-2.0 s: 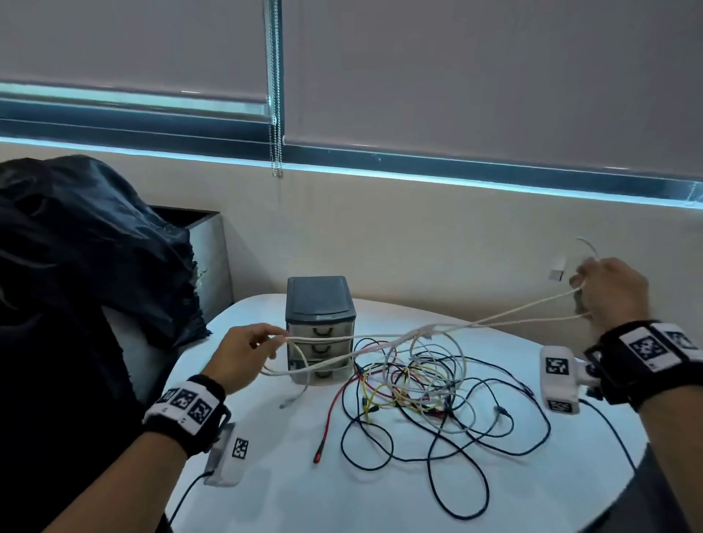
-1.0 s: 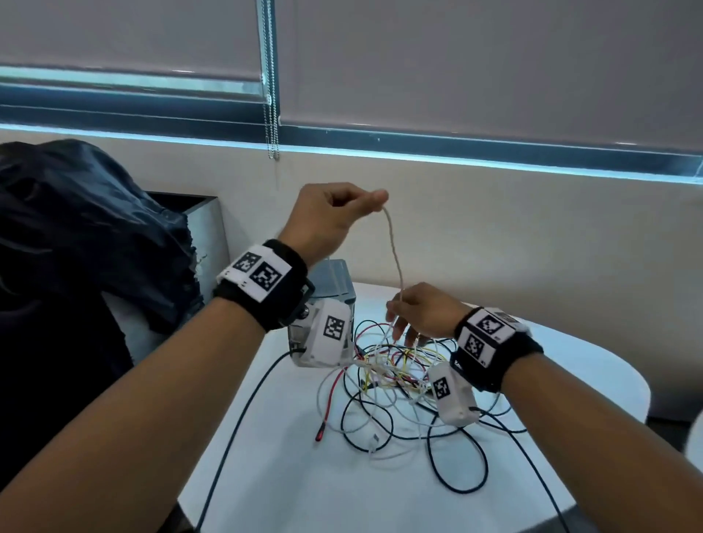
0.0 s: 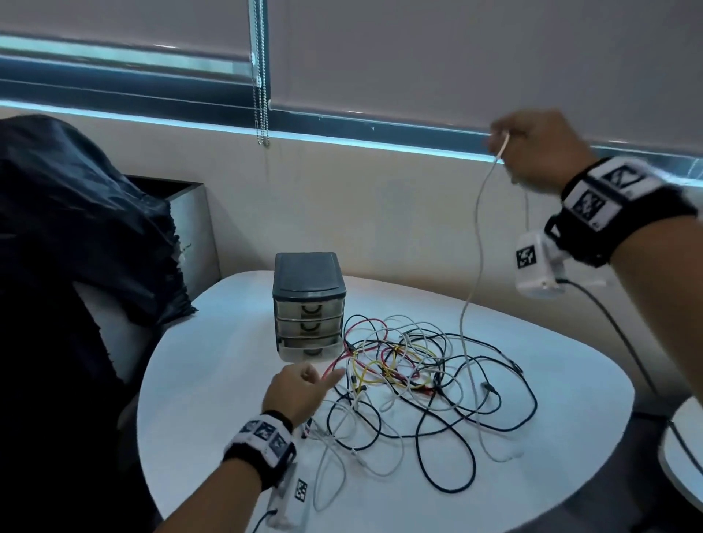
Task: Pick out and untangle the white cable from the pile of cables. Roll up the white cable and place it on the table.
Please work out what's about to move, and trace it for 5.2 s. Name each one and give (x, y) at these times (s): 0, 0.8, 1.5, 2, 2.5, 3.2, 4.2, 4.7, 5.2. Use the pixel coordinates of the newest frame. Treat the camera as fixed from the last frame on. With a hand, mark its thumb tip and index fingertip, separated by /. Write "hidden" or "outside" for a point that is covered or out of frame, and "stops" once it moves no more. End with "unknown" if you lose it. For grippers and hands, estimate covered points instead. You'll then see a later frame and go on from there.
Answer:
white USB cable: (479, 253) (361, 214) (441, 263) hidden hidden (355, 386) (360, 395) (309, 407) (333, 391)
left hand: (346, 373)/(319, 391) (321, 183)/(323, 207) (311, 274)/(296, 290) unknown
right hand: (481, 139)/(487, 132) (399, 249)/(397, 273) (587, 259)/(595, 267) unknown

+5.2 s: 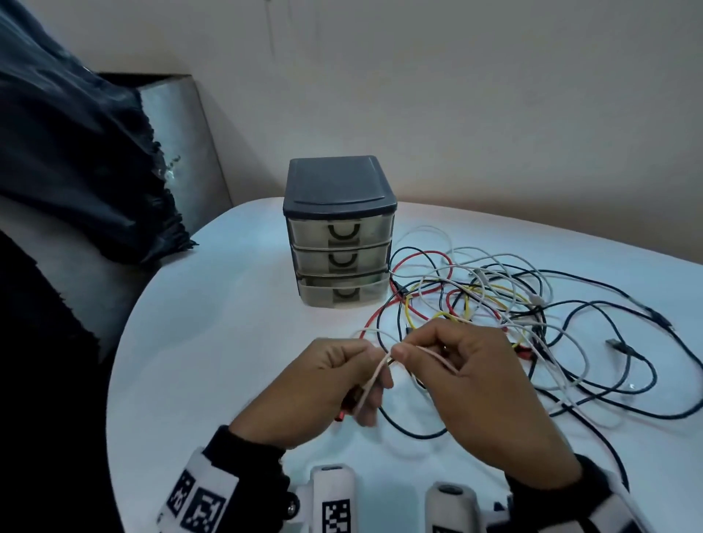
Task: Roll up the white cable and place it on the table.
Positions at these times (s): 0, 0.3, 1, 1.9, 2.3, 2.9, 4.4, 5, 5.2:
white USB cable: (387, 358) (380, 360) (383, 385) (406, 380) (320, 378) (337, 356) (382, 387) (379, 371) (384, 362)
left hand: (382, 345)/(388, 387) (369, 346)/(390, 386) (380, 366)/(399, 403) (376, 362)/(411, 403) (294, 317)/(321, 333) (312, 318)/(350, 319) (365, 330)/(397, 378) (361, 344)/(390, 340) (383, 357)/(387, 330)
right hand: (394, 350)/(402, 369) (396, 340)/(397, 355) (400, 357)/(394, 380) (436, 318)/(426, 321) (365, 423)/(362, 450) (382, 416)/(372, 441) (375, 358)/(370, 361) (392, 349)/(378, 346) (406, 339)/(393, 342)

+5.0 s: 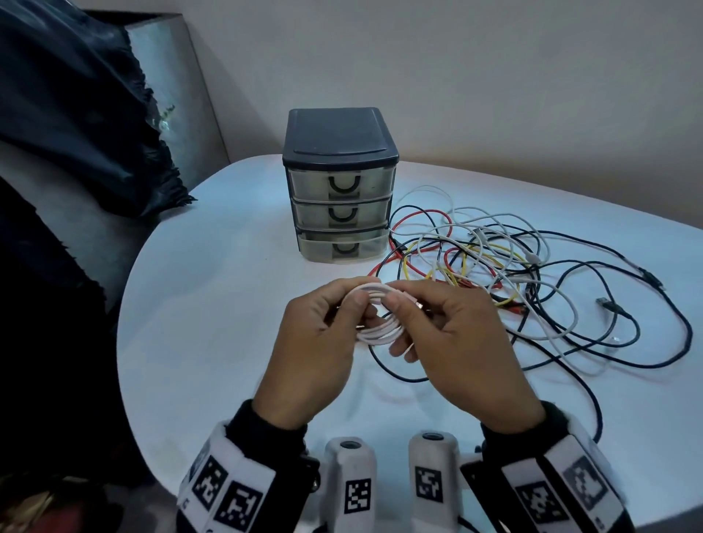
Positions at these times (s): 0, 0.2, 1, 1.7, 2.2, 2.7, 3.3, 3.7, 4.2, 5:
white USB cable: (376, 314) (381, 306) (372, 312) (375, 314) (380, 315) (381, 317) (374, 316) (347, 308) (334, 290) (363, 304)
left hand: (359, 290)/(388, 286) (380, 300)/(385, 276) (360, 283)/(378, 270) (361, 287)/(381, 264) (357, 279)/(384, 267) (368, 291)/(386, 256) (350, 288)/(371, 302) (341, 287)/(352, 272) (311, 269)/(325, 245) (349, 278)/(366, 255)
right hand: (389, 293)/(376, 291) (403, 285)/(390, 287) (377, 313)/(373, 304) (384, 312)/(388, 297) (395, 309)/(377, 304) (378, 323)/(369, 300) (368, 326)/(370, 285) (412, 280)/(410, 282) (363, 300)/(370, 292) (362, 296)/(348, 307)

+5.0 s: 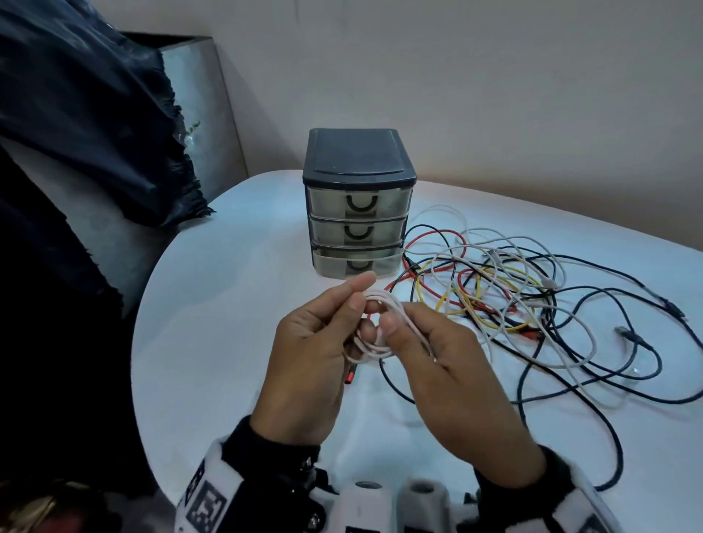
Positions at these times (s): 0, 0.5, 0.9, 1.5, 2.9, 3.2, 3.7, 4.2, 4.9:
white USB cable: (379, 325) (373, 333) (365, 339) (378, 340) (385, 335) (377, 338) (362, 323) (297, 319) (292, 304)
left hand: (365, 298)/(383, 276) (347, 309)/(378, 297) (340, 317)/(358, 310) (354, 310)/(377, 313) (389, 303)/(402, 300) (377, 304)/(387, 301) (350, 293)/(360, 287) (251, 279)/(255, 274) (336, 320)/(337, 323)
right hand: (379, 317)/(364, 327) (379, 323)/(366, 348) (346, 368)/(363, 330) (372, 351)/(385, 328) (406, 317)/(364, 320) (405, 332)/(381, 331) (320, 349)/(324, 342) (305, 320)/(313, 305) (408, 351)/(402, 354)

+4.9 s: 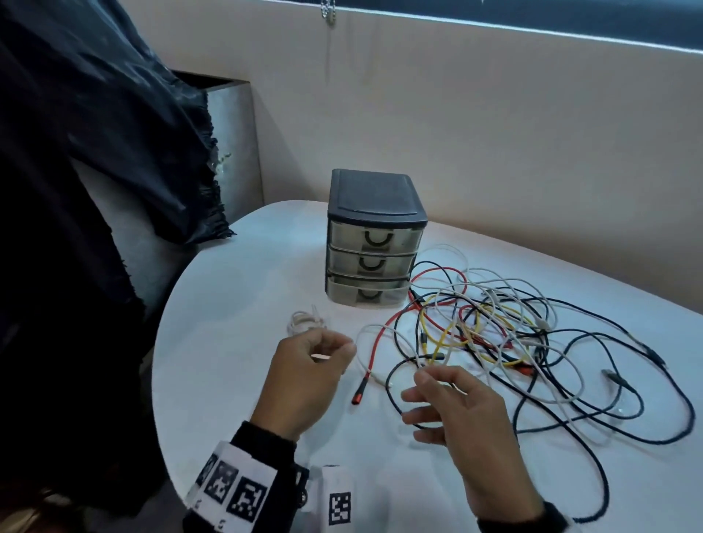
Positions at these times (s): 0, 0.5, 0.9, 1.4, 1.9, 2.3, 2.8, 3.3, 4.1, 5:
white USB cable: (384, 333) (402, 341) (428, 284) (498, 237) (365, 341) (418, 339) (375, 332) (433, 339) (423, 250) (353, 295)
left hand: (350, 343)/(351, 346) (369, 364)/(352, 351) (381, 281)/(396, 301) (448, 178)/(426, 249) (327, 271)/(362, 274) (406, 330)/(411, 375) (337, 290)/(368, 287) (407, 338)/(421, 383) (388, 203)/(400, 252) (317, 207)/(358, 214)
right hand: (417, 376)/(411, 379) (436, 400)/(430, 407) (435, 407)/(438, 412) (474, 252)/(485, 219) (369, 365)/(374, 397) (447, 328)/(437, 340) (395, 370)/(413, 405) (455, 315)/(455, 326) (467, 249)/(467, 285) (387, 379)/(384, 400)

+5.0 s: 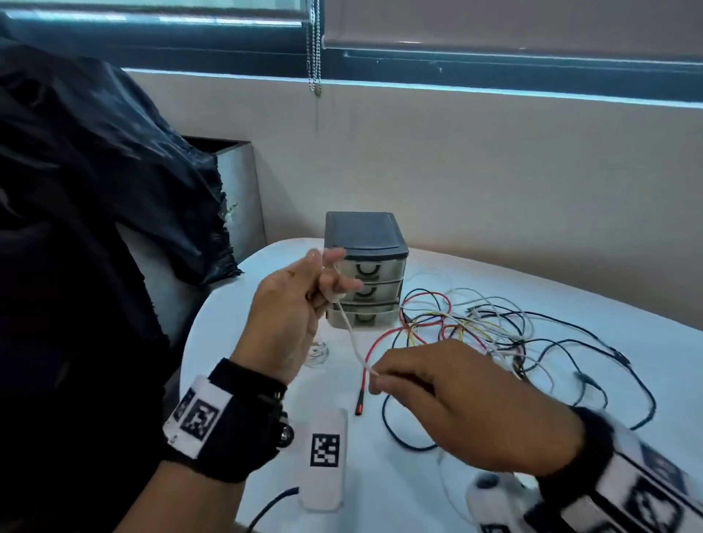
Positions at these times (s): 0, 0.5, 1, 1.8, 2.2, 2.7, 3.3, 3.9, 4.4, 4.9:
white USB cable: (345, 316) (374, 356) (353, 335) (361, 340) (369, 351) (382, 357) (396, 364) (376, 345) (386, 373) (354, 364)
left hand: (315, 253)/(346, 256) (366, 330)/(393, 346) (347, 316)/(367, 332) (334, 319)/(368, 329) (346, 329)/(356, 349) (360, 337)/(372, 357) (378, 334)/(383, 366) (356, 327)/(370, 354) (381, 347)/(393, 344) (340, 336)/(358, 339)
right hand: (372, 375)/(372, 393) (406, 351)/(394, 362) (365, 401)/(350, 411) (392, 368)/(380, 382) (417, 347)/(406, 354) (393, 363)/(384, 356) (380, 382)/(381, 378) (392, 357)/(382, 358) (390, 374)/(383, 373) (391, 380)/(387, 395)

